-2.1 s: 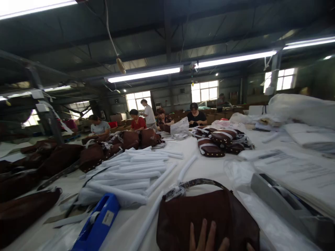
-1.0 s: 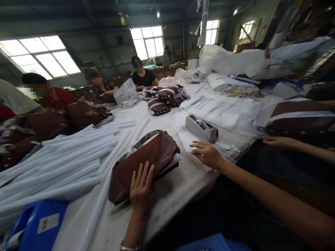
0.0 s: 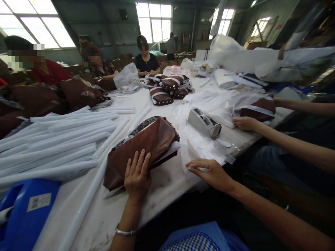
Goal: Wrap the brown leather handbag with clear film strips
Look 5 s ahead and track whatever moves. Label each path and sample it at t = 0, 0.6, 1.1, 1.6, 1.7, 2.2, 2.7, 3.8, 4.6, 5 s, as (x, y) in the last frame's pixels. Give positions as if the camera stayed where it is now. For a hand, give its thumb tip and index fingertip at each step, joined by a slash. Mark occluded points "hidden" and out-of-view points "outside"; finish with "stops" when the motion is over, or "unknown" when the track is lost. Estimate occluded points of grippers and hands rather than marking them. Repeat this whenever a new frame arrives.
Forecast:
brown leather handbag: (141, 151) (141, 152) (145, 154) (149, 158) (148, 157) (153, 155) (149, 156) stops
clear film strip: (188, 162) (186, 161) (185, 161) (163, 130) (163, 130) (158, 131) (161, 126) (163, 145) stops
left hand: (144, 169)/(149, 154) (142, 168)/(146, 154) (147, 170)/(156, 158) (159, 166)/(163, 159) (161, 163)/(163, 159) (159, 166)/(163, 160) (153, 169)/(162, 159) (163, 169)/(171, 158) stops

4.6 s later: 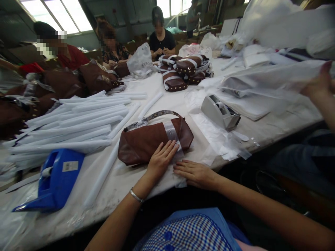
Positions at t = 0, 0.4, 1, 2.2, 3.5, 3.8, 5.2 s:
left hand: (169, 156)/(178, 146) (168, 155)/(178, 146) (167, 155)/(177, 147) (168, 158)/(176, 153) (174, 150)/(177, 140) stops
right hand: (185, 183)/(173, 173) (186, 176)/(178, 176) (190, 178)/(180, 178) (171, 136)/(170, 136) (218, 108)/(219, 106) (225, 108)/(227, 112) (246, 138)/(233, 137)

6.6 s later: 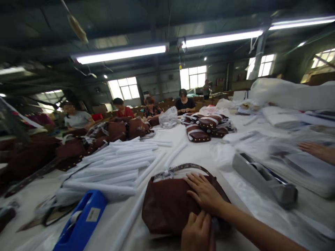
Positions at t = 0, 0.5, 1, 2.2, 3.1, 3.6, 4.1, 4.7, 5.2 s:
brown leather handbag: (183, 202) (184, 201) (186, 203) (180, 190) (169, 182) (162, 177) (161, 172) (196, 187) (198, 198)
clear film strip: (210, 218) (212, 213) (204, 196) (196, 178) (175, 170) (164, 167) (164, 160) (214, 180) (223, 201)
clear film strip: hidden hidden hidden (265, 232) (224, 233) (210, 211) (198, 198) (201, 240) (182, 167)
right hand: (187, 191)/(183, 178) (188, 191)/(182, 177) (204, 216)/(201, 236) outside/(259, 239) (211, 224)/(208, 200) (205, 219)/(204, 199) (196, 215)/(193, 195) (206, 233)/(195, 226) (183, 173)/(186, 173)

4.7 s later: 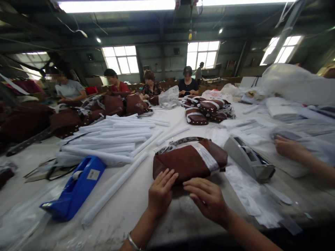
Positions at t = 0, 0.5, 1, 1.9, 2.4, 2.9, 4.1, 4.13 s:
brown leather handbag: (188, 161) (189, 170) (188, 168) (191, 170) (191, 166) stops
clear film strip: (206, 156) (211, 173) (209, 168) (205, 159) (206, 160) (207, 162) (210, 163) (211, 164)
clear film strip: (187, 199) (177, 145) (173, 146) (175, 164) (173, 166) (176, 166) stops
left hand: (166, 184)/(178, 174) (169, 190)/(183, 181) (173, 187)/(183, 181) (173, 187)/(182, 180) (174, 188)/(182, 180) (173, 187)/(182, 180) (177, 192)/(184, 180) (179, 193)/(184, 180)
right hand: (192, 194)/(183, 189) (177, 150)/(180, 151) (168, 145)/(169, 142) (178, 163)/(173, 162) (179, 170)/(171, 170) (187, 174)/(179, 174) (184, 190)/(185, 186) (184, 190)/(184, 186)

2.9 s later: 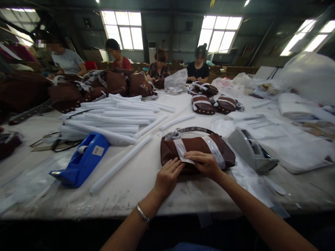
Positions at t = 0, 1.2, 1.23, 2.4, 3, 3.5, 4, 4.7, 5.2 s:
clear film strip: (182, 151) (183, 150) (183, 151) (184, 154) (184, 154) (185, 156) (185, 155) (184, 157) (184, 158)
left hand: (176, 170)/(186, 164) (180, 174)/(188, 164) (181, 175)/(188, 164) (184, 173)/(188, 168) (184, 173)/(188, 169) (184, 173)/(188, 169) (182, 174)/(186, 173) (180, 175)/(185, 171) (179, 175)/(185, 173)
right hand: (192, 160)/(185, 158) (186, 173)/(187, 170) (186, 173)/(187, 170) (202, 203)/(193, 203) (203, 199)/(197, 199) (204, 206)/(197, 207) (196, 168)/(193, 167) (191, 165)/(189, 159) (185, 149)/(182, 140)

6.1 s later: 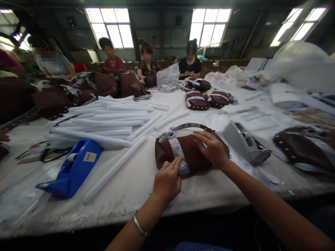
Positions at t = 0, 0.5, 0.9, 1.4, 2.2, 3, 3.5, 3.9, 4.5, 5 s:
brown leather handbag: (191, 153) (189, 152) (189, 152) (188, 151) (188, 152) (189, 154) (189, 154) (190, 150) (191, 152) (192, 163)
clear film strip: (211, 148) (211, 147) (211, 147) (211, 147) (211, 147) (211, 155) (209, 150) (213, 152) (209, 148) (215, 164)
clear film strip: (179, 155) (179, 156) (180, 156) (180, 156) (180, 155) (179, 156) (179, 156) (178, 155) (178, 156) (167, 168)
piece of clear tape: hidden hidden (270, 141) (274, 145) (282, 165) (178, 151) (176, 147) hidden hidden hidden
left hand: (176, 176)/(182, 156) (174, 174)/(181, 157) (174, 173)/(181, 157) (175, 173)/(181, 156) (175, 173)/(181, 157) (176, 177)/(180, 160) (176, 178)/(181, 162) (175, 170)/(178, 154) (167, 151)/(152, 143) (156, 158)/(146, 145)
right hand: (199, 140)/(194, 134) (253, 140)/(254, 145) (270, 142)/(269, 143) (279, 148)/(277, 146) (290, 169)/(282, 166) (178, 155)/(181, 153) (176, 142)/(177, 135) (192, 136)/(189, 131) (215, 137)/(217, 136) (238, 165)/(220, 156)

